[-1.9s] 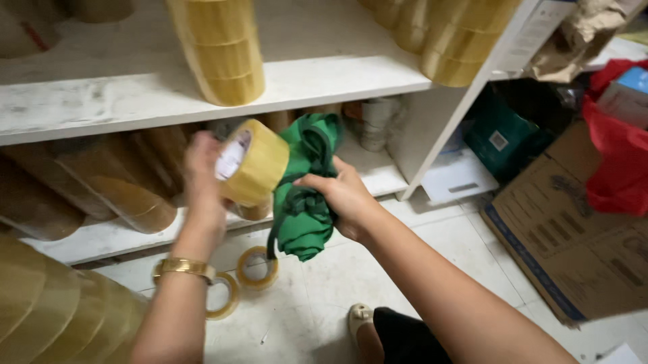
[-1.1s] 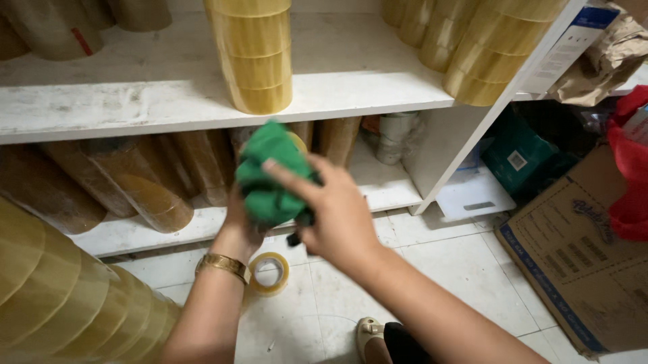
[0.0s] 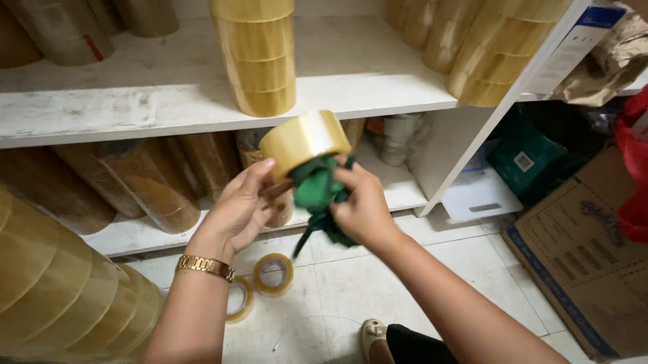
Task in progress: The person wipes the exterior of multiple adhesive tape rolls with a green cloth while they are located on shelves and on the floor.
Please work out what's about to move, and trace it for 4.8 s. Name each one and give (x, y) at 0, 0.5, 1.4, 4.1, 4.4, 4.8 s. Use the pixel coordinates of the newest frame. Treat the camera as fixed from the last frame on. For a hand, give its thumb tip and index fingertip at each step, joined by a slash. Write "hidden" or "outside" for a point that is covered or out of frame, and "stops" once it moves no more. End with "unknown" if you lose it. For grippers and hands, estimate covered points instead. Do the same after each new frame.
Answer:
green cloth: (320, 194) (313, 214) (311, 188) hidden (341, 226) (381, 243)
yellowish clear tape roll: (305, 144) (292, 152) (309, 143) outside outside hidden
left hand: (271, 154)/(265, 157) (243, 146)/(294, 156) (296, 133)/(300, 146) (287, 22)/outside (295, 171)/(265, 154) (275, 285)/(279, 282)
right hand: (326, 202)/(314, 175) (308, 188)/(310, 171) (332, 192)/(313, 169) unknown

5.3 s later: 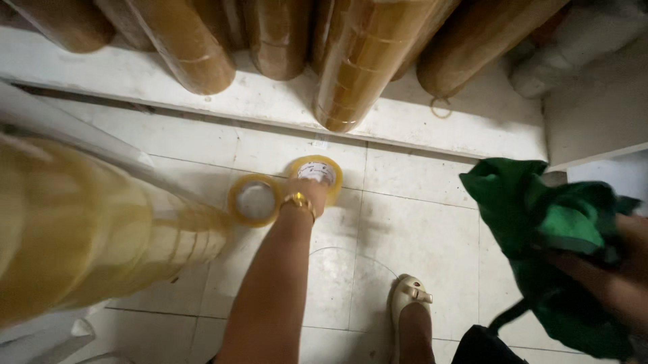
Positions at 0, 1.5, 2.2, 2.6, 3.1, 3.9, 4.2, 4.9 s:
green cloth: (552, 243) outside (641, 93) (590, 74) (533, 176) outside outside (583, 92)
yellowish clear tape roll: (315, 177) outside hidden hidden outside hidden hidden hidden
left hand: (322, 192)/(322, 194) outside/(504, 71) outside/(425, 82) outside/(404, 71) outside/(463, 25) outside/(401, 41) outside/(363, 54) (485, 88)/(458, 80)
right hand: (539, 249)/(546, 229) outside (587, 170)/outside (543, 205)/(610, 64) (537, 159)/(539, 114) (626, 155)/outside unknown

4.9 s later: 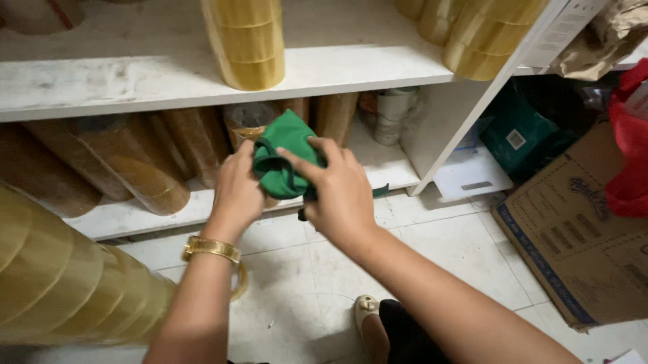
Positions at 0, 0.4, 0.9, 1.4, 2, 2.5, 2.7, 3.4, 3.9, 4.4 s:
green cloth: (287, 157) (263, 153) (317, 196) (270, 146) (296, 135) (290, 127) (314, 129) (261, 159) (333, 155) (298, 125)
yellowish clear tape roll: hidden hidden (281, 145) (270, 152) (257, 159) (254, 155) (269, 151) (276, 147) (280, 143) (261, 153)
left hand: (271, 163)/(265, 163) (236, 129)/(248, 150) (240, 128)/(252, 128) (234, 137)/(249, 143) (235, 129)/(246, 156) (231, 127)/(247, 141) (235, 130)/(251, 148) (228, 135)/(238, 145) (235, 123)/(252, 135) (238, 117)/(249, 139)
right hand: (313, 195)/(286, 155) (295, 185)/(262, 147) (316, 181)/(313, 162) (305, 181)/(268, 141) (309, 172)/(295, 138) (317, 170)/(287, 117) (325, 164)/(313, 134) (289, 175)/(249, 155) (328, 165)/(325, 142) (313, 159)/(294, 132)

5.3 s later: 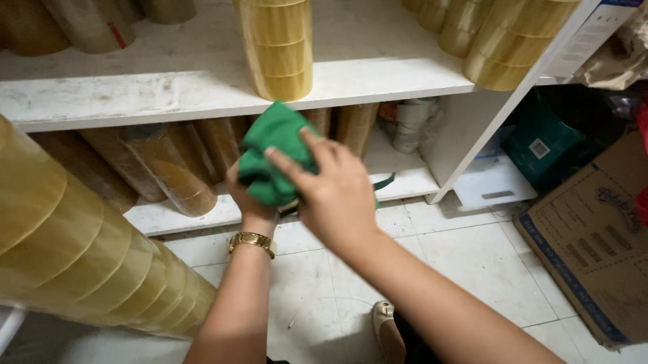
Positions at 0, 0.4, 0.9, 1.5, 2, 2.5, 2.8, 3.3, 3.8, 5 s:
green cloth: (278, 157) (280, 163) (319, 144) (299, 164) (293, 164) (320, 139) (284, 152) (267, 176) (272, 155) (303, 154)
yellowish clear tape roll: hidden hidden hidden hidden hidden (280, 170) hidden hidden hidden (296, 201)
left hand: (255, 141)/(271, 151) (256, 139)/(268, 160) (275, 135)/(286, 157) (273, 139)/(280, 163) (264, 145)/(274, 162) (252, 143)/(257, 173) (252, 144)/(256, 155) (254, 147)/(258, 158) (227, 139)/(242, 156) (276, 162)/(285, 161)
right hand: (306, 185)/(272, 155) (310, 184)/(273, 161) (347, 179)/(322, 154) (325, 189)/(288, 160) (307, 180)/(280, 159) (338, 177)/(317, 146) (293, 189)/(276, 149) (286, 198)/(253, 176) (305, 177)/(273, 159) (323, 186)/(305, 162)

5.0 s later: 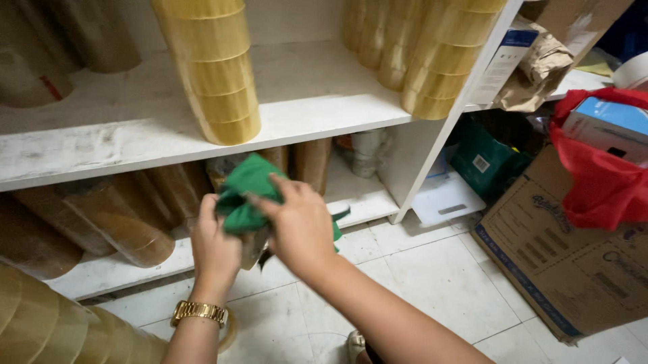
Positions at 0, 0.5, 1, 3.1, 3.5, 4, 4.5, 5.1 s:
green cloth: (251, 194) (224, 219) (302, 212) (319, 214) (337, 241) (368, 242) (330, 233) (314, 173)
yellowish clear tape roll: (249, 241) (223, 197) (241, 201) outside hidden hidden hidden hidden
yellowish clear tape roll: (227, 328) (227, 328) (227, 328) (227, 328) (227, 328) (206, 316) (247, 250) (252, 191)
left hand: (225, 204)/(235, 202) (183, 201)/(192, 219) (198, 200)/(210, 212) (192, 38)/(105, 7) (250, 322)/(235, 318) (235, 329)/(226, 325) (277, 273)/(258, 245) (289, 222)/(273, 184)
right hand: (274, 224)/(255, 202) (255, 255)/(233, 222) (298, 212)/(299, 201) (327, 232)/(325, 214) (341, 240)/(337, 234) (368, 254)/(368, 235) (331, 232)/(325, 211) (315, 203)/(302, 147)

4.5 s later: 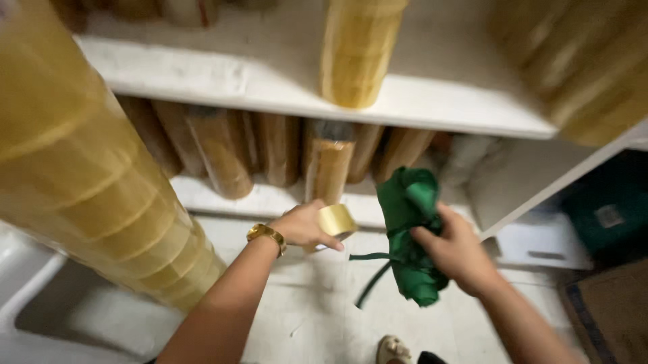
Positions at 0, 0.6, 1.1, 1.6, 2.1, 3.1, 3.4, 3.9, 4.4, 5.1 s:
green cloth: (412, 235) (433, 167) (394, 159) (386, 176) (380, 191) (384, 235) (362, 174) (368, 169) (381, 174) (380, 166)
yellowish clear tape roll: (333, 223) (368, 163) (351, 166) (345, 180) (335, 170) (371, 183) (324, 164) (334, 174) (345, 186) (343, 176)
left hand: (345, 255)/(332, 220) (379, 210)/(378, 165) (358, 197)/(345, 161) (352, 207)/(342, 169) (360, 197)/(354, 173) (368, 169)/(356, 176) (357, 165)/(355, 151) (339, 154)/(343, 171) (339, 151)/(342, 173) (326, 150)/(334, 161)
right hand: (415, 234)/(414, 210) (419, 199)/(432, 136) (395, 200)/(388, 139) (386, 211)/(386, 176) (383, 225)/(380, 186) (390, 223)/(394, 191) (373, 237)/(357, 182) (374, 231)/(364, 186) (385, 219)/(382, 178) (381, 220)/(383, 177)

